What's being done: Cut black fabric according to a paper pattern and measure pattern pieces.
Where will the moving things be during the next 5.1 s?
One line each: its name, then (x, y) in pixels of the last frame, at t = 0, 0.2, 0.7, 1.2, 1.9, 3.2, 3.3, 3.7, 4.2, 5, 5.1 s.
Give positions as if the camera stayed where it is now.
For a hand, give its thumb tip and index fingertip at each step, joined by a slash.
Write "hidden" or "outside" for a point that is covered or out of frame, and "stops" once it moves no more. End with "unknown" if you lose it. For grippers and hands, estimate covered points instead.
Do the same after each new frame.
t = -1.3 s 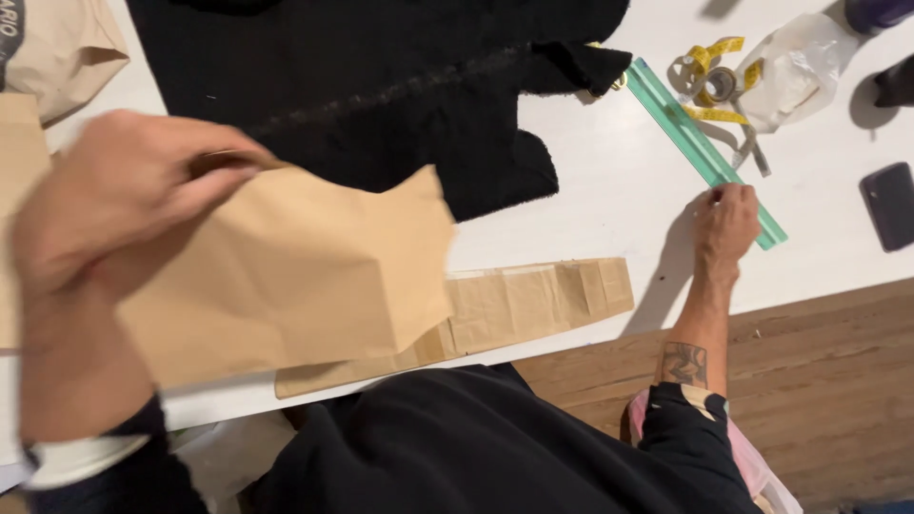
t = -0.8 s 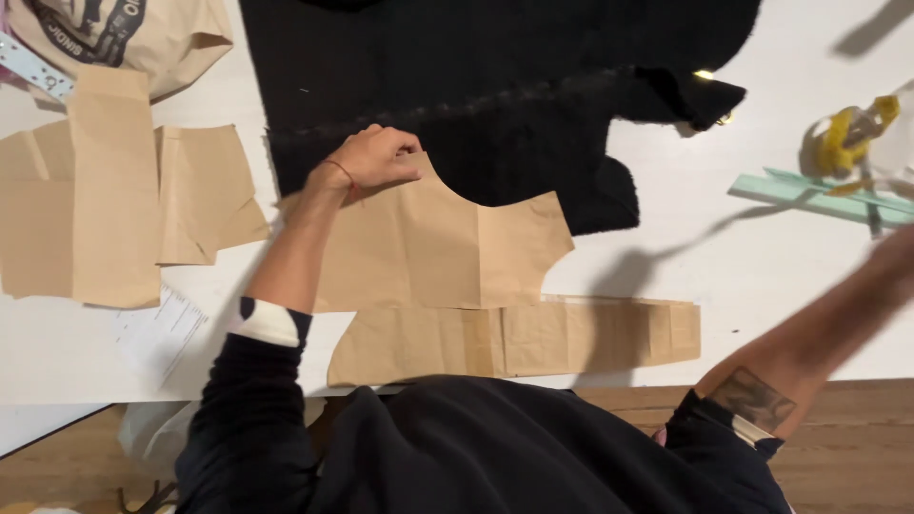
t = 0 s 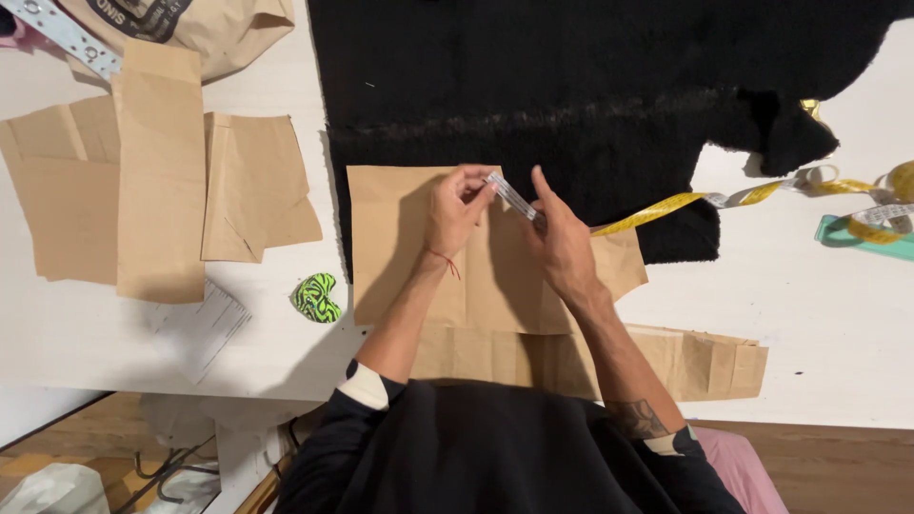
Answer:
brown paper bodice pattern with curved armhole: (483, 257) (483, 257) (483, 257) (483, 257) (483, 257) (483, 257) (483, 257) (476, 266) (383, 194) (2, 260) (2, 260)
yellow and white measuring tape: (685, 201) (684, 222) (681, 221) (683, 219) (703, 221) (700, 204) (702, 206) (733, 187) (800, 206) (648, 244) (568, 293)
left hand: (495, 185)/(494, 172) (498, 181)/(491, 172) (499, 196)/(500, 182) (519, 223)/(524, 213) (520, 251)/(534, 233) (522, 246)/(526, 234) (516, 235)/(524, 225) (451, 225)/(440, 160) (274, 161)/(271, 145) (43, 288)/outside (263, 312)/(236, 273)
right hand: (522, 224)/(535, 173) (519, 236)/(519, 219) (511, 227)/(512, 211) (541, 232)/(550, 223) (613, 229)/(621, 217) (625, 204)/(621, 193) (626, 205)/(622, 194) (730, 185)/(744, 161) (854, 232)/(906, 222) (636, 263)/(626, 242) (545, 324)/(526, 297)

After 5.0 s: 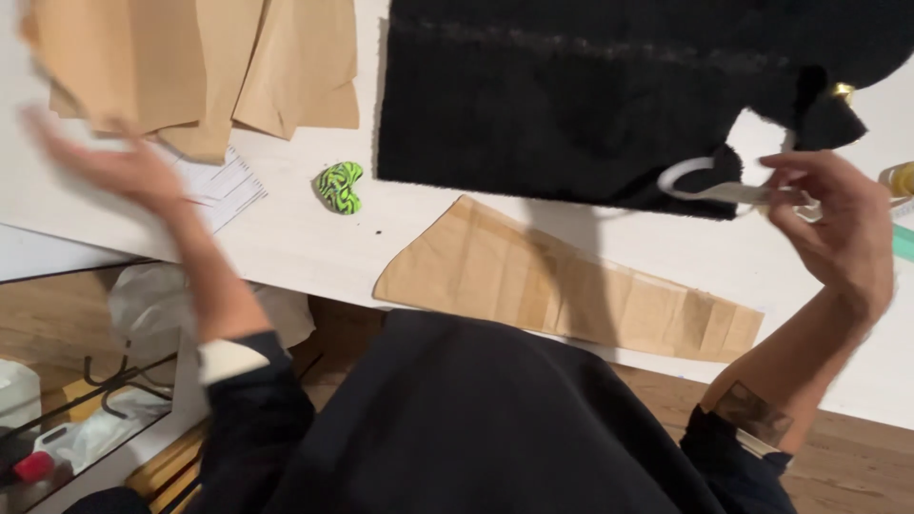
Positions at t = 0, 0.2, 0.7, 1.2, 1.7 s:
yellow and white measuring tape: (764, 196) (696, 217) (606, 99) (579, 75) (604, 82)
left hand: (127, 120)/(61, 120) (372, 193)/(365, 144) (481, 252)/(493, 244) (430, 244)/(423, 241) (425, 248)/(447, 223)
right hand: (772, 195)/(771, 172) (695, 225)/(683, 198) (607, 101)/(586, 97) (492, 118)/(487, 112) (511, 135)/(512, 126)

